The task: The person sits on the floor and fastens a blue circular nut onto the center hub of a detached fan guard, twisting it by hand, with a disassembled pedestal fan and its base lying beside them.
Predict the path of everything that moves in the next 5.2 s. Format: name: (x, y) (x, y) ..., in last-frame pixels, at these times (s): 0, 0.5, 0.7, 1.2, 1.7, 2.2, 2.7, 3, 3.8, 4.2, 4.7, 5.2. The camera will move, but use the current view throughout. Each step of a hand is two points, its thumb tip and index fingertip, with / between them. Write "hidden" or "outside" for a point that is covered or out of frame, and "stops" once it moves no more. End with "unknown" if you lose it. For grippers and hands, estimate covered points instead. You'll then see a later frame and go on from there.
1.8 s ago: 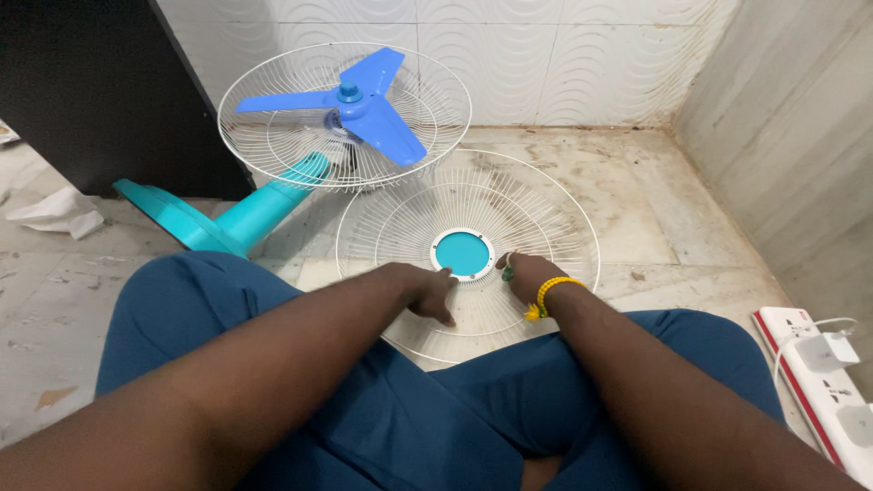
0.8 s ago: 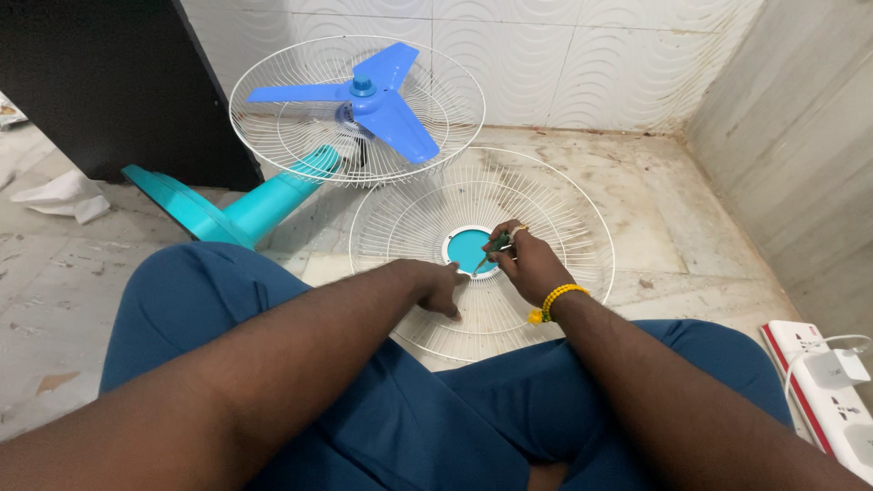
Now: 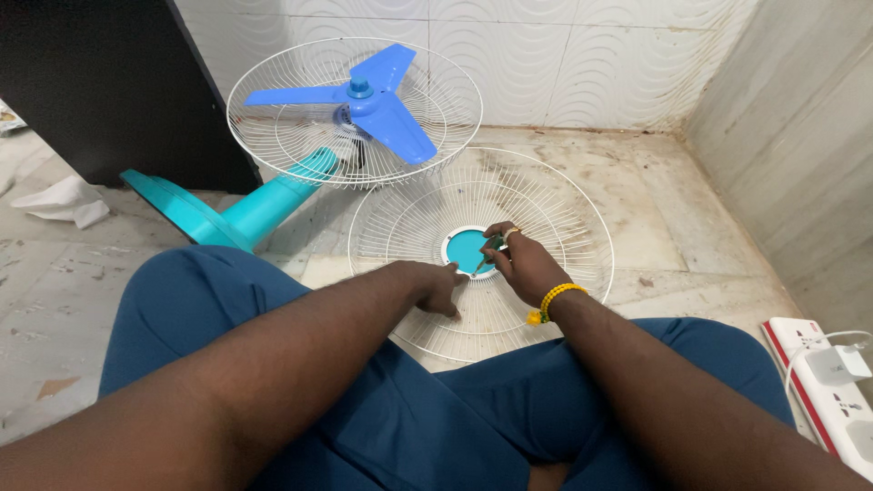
right hand: (486, 252)/(488, 238) (488, 247)/(480, 226) (487, 242)/(476, 219) (473, 249)/(464, 232) (484, 250)/(486, 247) (461, 251)/(474, 237) (468, 247)/(487, 236) (488, 266)/(485, 257) (486, 256)/(485, 252) (481, 259)/(498, 252) (479, 265)/(493, 249) (485, 258)/(482, 251)

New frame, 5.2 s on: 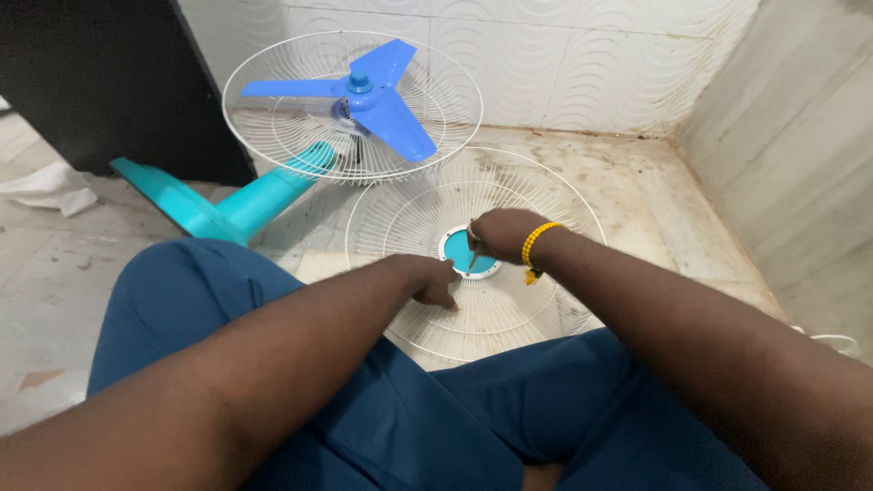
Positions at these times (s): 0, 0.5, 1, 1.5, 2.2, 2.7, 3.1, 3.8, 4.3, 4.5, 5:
left hand: (455, 313)/(459, 275) (455, 315)/(460, 276) (450, 320)/(462, 280) (456, 321)/(465, 282) (456, 318)/(463, 281) (458, 318)/(464, 281) (457, 315)/(465, 280) (458, 315)/(465, 281) (474, 285)/(472, 267) (476, 284)/(469, 269) (481, 259)/(471, 266)
right hand: (480, 257)/(477, 249) (485, 258)/(479, 254) (483, 260)/(482, 257) (486, 262)/(501, 262) (476, 263)/(495, 254) (480, 257)/(496, 252) (487, 260)/(490, 256) (488, 257)/(489, 237) (484, 260)/(491, 260) (465, 260)/(477, 256) (480, 246)/(480, 241)

